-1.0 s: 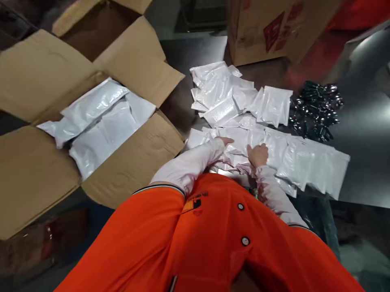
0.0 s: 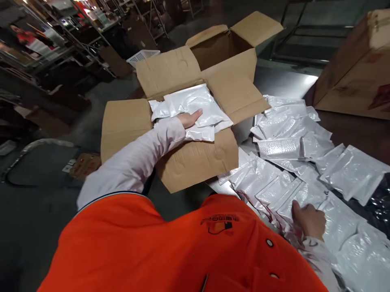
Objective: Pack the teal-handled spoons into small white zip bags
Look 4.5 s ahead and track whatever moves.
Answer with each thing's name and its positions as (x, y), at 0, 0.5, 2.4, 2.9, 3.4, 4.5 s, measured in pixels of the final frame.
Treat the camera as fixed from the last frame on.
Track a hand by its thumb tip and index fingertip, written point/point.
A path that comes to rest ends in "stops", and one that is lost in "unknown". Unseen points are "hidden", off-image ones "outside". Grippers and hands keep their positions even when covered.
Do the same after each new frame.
stack of white padded bags: (198, 109) (201, 108) (206, 113) (206, 113) hidden hidden
stack of white padded bags: (250, 174) (250, 174) (247, 178) (295, 175) (188, 119) (191, 116)
left hand: (209, 110)/(191, 111) (217, 128)/(215, 113) unknown
right hand: (295, 201)/(306, 208) (251, 194)/(259, 181) (247, 184)/(251, 180) unknown

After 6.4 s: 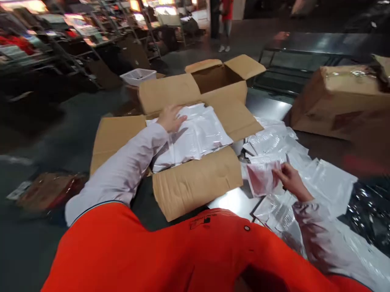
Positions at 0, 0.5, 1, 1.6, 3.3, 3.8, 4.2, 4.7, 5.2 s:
single white padded bag: (263, 177) (289, 125) (226, 113) (197, 108) (184, 112) hidden hidden hidden hidden
stack of white padded bags: (277, 217) (277, 217) (277, 217) (277, 217) hidden (225, 136) (181, 134) (182, 134) (183, 137)
left hand: (185, 118)/(182, 111) (274, 141)/(265, 127) unknown
right hand: (268, 165)/(275, 170) (311, 117)/(319, 125) (264, 160)/(265, 160) (315, 195)/(316, 196) unknown

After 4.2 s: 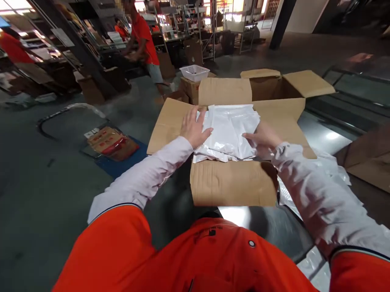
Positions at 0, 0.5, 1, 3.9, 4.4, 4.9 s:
cardboard box with printed flaps: (229, 138) (229, 138) (229, 138) (201, 104) (207, 116) (208, 115)
stack of white padded bags: (229, 132) (229, 134) (229, 136) (221, 108) stops
left hand: (216, 131)/(207, 112) (231, 147)/(228, 129) (230, 147)/(228, 131) (203, 111)/(212, 107) (192, 92)/(195, 102) (211, 72)/(219, 89)

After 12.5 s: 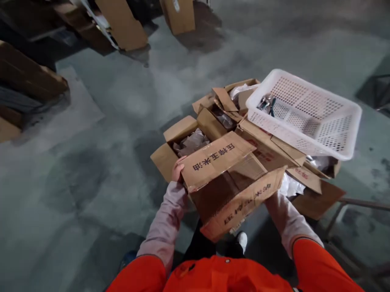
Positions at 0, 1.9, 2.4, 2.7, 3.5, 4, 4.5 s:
cardboard box with printed flaps: (224, 180) (277, 268) (277, 268) (277, 268) hidden hidden hidden
white plastic basket: (303, 112) (336, 181) outside outside hidden hidden hidden
bunch of teal-handled spoons: (267, 105) (267, 105) (267, 105) outside outside outside outside
left hand: (184, 164)/(187, 160) (288, 215)/(286, 218) outside outside unknown

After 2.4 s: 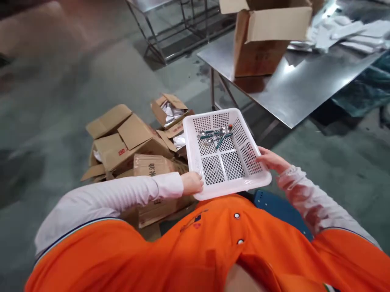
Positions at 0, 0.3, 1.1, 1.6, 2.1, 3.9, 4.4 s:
white plastic basket: (224, 152) (263, 151) (353, 135) (357, 108) outside outside hidden
bunch of teal-handled spoons: (216, 135) (258, 131) (353, 119) (352, 92) (378, 98) hidden (353, 21)
left hand: (199, 189)/(196, 193) (259, 147)/(252, 129) (352, 127)/(355, 126) (351, 101)/(357, 99) (381, 102)/(383, 97) unknown
right hand: (253, 162)/(247, 152) (296, 168)/(289, 155) (381, 163)/(376, 153) (388, 131)/(382, 124) outside outside unknown

